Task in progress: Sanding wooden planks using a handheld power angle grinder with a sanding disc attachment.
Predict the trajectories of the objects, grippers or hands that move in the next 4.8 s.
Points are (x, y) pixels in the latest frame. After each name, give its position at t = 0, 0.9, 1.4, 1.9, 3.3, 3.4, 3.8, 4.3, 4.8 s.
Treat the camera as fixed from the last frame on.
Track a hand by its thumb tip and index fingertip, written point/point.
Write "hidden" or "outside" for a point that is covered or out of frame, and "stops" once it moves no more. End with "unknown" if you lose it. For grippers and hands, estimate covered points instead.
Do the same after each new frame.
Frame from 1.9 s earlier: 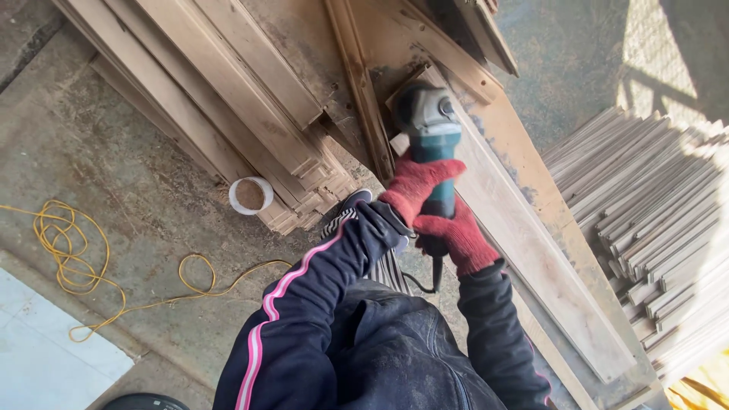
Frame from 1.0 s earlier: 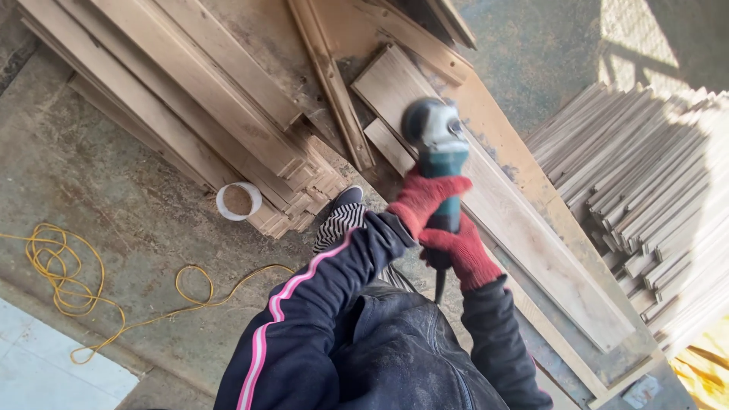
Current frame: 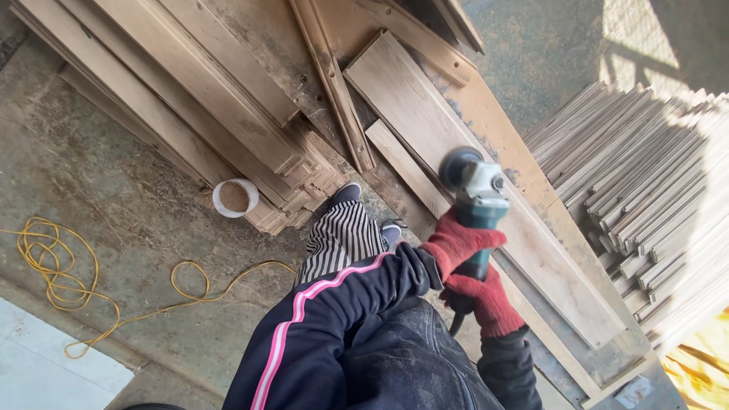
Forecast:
teal angle grinder with sanding disc: (477, 216) (433, 145) (416, 110) (417, 117) (505, 241) (522, 255) (515, 240) (410, 135) (415, 133)
left hand: (505, 236)/(482, 209) (468, 157)/(441, 141) (452, 118)/(425, 107) (453, 126)/(427, 112) (519, 265)/(501, 236) (517, 285)/(505, 249) (507, 268)/(500, 236) (420, 165)/(407, 141) (423, 169)/(415, 144)
right hand: (442, 278)/(452, 270) (411, 222)/(424, 212) (399, 190)/(414, 177) (403, 199)/(415, 184) (457, 280)/(464, 274) (467, 289)/(477, 279) (460, 272)/(472, 265) (362, 188)/(380, 181) (363, 186)/(380, 179)

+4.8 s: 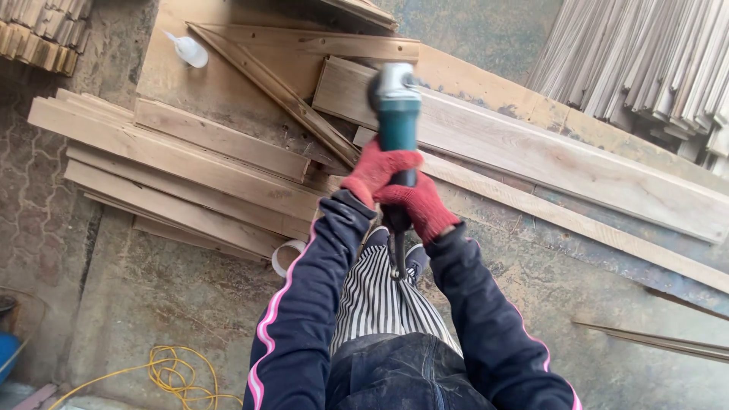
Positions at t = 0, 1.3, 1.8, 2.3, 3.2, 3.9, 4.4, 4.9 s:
teal angle grinder with sanding disc: (398, 130) (365, 130) (531, 196) (353, 134) (420, 141) (467, 165) (474, 157) (348, 112)
left hand: (423, 156)/(406, 139) (391, 152)/(372, 140) (542, 229)/(520, 201) (379, 153)/(363, 144) (444, 167)/(424, 149) (487, 193)/(469, 171) (493, 187)/(473, 165) (376, 134)/(358, 123)
right hand: (373, 198)/(387, 185) (344, 201)/(363, 180) (484, 247)/(493, 234) (346, 207)/(358, 188) (396, 210)/(406, 198) (436, 231)/(443, 218) (438, 223)/(447, 209) (343, 184)/(354, 170)

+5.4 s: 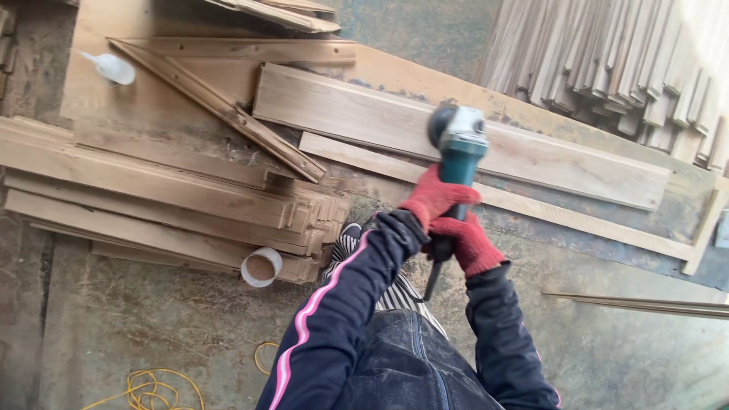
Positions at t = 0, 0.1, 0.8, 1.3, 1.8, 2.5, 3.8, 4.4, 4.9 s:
teal angle grinder with sanding disc: (458, 167) (482, 172) (311, 124) (344, 130) (405, 165) (310, 147) (499, 193) (487, 176) (403, 176)
left hand: (482, 200)/(461, 173) (503, 203)/(483, 178) (344, 143)/(331, 135) (371, 151)/(358, 137) (431, 194)/(414, 171) (333, 161)/(322, 157) (519, 224)/(490, 198) (493, 201)/(482, 181) (419, 188)/(402, 178)
right hand: (421, 230)/(429, 217) (443, 232)/(450, 217) (300, 197)/(313, 181) (329, 202)/(340, 189) (365, 236)/(377, 218) (306, 217)/(317, 197) (466, 246)/(471, 235) (462, 241)/(467, 227) (401, 249)/(404, 228)

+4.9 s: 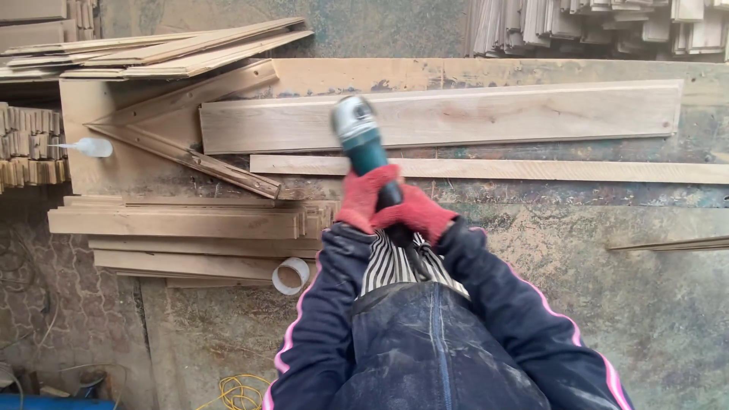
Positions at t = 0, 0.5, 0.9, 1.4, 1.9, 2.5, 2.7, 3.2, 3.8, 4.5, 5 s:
teal angle grinder with sanding disc: (368, 157) (471, 163) (402, 175) (424, 164) (325, 151) (372, 158) (292, 152) (316, 151) (383, 158) (283, 147) (438, 165)
left hand: (391, 165)/(376, 158) (502, 184)/(476, 170) (431, 186)/(408, 178) (454, 184)/(436, 167) (359, 159)/(345, 155) (403, 167)/(389, 159) (326, 152)/(319, 154) (346, 159)/(340, 159) (417, 168)/(402, 157) (313, 148)/(313, 148) (466, 183)/(448, 166)
right hand: (370, 229)/(378, 208) (446, 237)/(455, 224) (403, 247)/(410, 224) (408, 237)/(416, 228) (327, 226)/(338, 207) (370, 230)/(377, 219) (307, 219)/(314, 204) (321, 223)/(330, 209) (374, 232)/(379, 220) (302, 216)/(311, 204) (424, 239)/(427, 228)

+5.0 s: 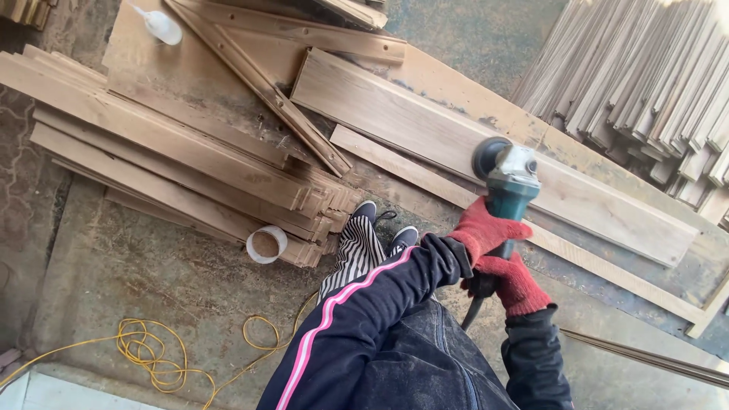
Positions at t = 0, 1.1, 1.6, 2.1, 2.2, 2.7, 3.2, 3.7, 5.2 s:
teal angle grinder with sanding disc: (506, 205) (349, 129) (391, 134) (493, 196) (471, 182) (323, 107) (477, 185) (418, 168) (332, 110)
left hand: (529, 232)/(503, 206) (384, 137)/(365, 130) (421, 150)/(403, 145) (519, 223)/(493, 198) (499, 207)/(475, 185) (358, 117)/(338, 113) (503, 209)/(479, 186) (449, 183)/(430, 169) (361, 120)/(339, 123)
right hand: (473, 266)/(471, 256) (344, 205)/(352, 193) (382, 208)/(387, 195) (466, 263)/(465, 245) (442, 254)/(443, 236) (329, 186)/(336, 174) (450, 254)/(451, 239) (401, 242)/(401, 223) (335, 186)/(341, 173)

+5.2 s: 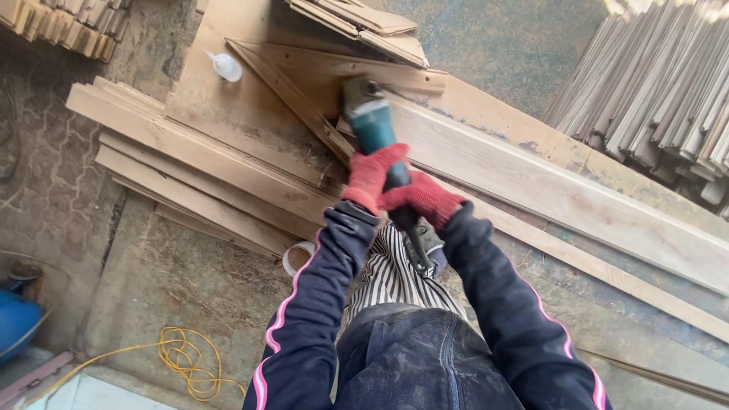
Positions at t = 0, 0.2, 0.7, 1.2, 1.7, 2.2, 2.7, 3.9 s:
teal angle grinder with sanding disc: (376, 137) (374, 133) (364, 130) (371, 132) (491, 204) (415, 150) (413, 145) (376, 132)
left hand: (401, 146)/(378, 147) (400, 144)/(375, 144) (393, 136)/(369, 138) (399, 140)/(379, 140) (525, 219)/(496, 203) (453, 162)/(425, 155) (444, 154)/(413, 152) (403, 140)/(376, 140)
right hand: (378, 210)/(383, 197) (375, 207)/(383, 194) (367, 204)/(375, 190) (375, 202)/(381, 192) (471, 270)/(475, 261) (413, 219)/(417, 206) (417, 218)/(422, 204) (376, 204)/(385, 191)

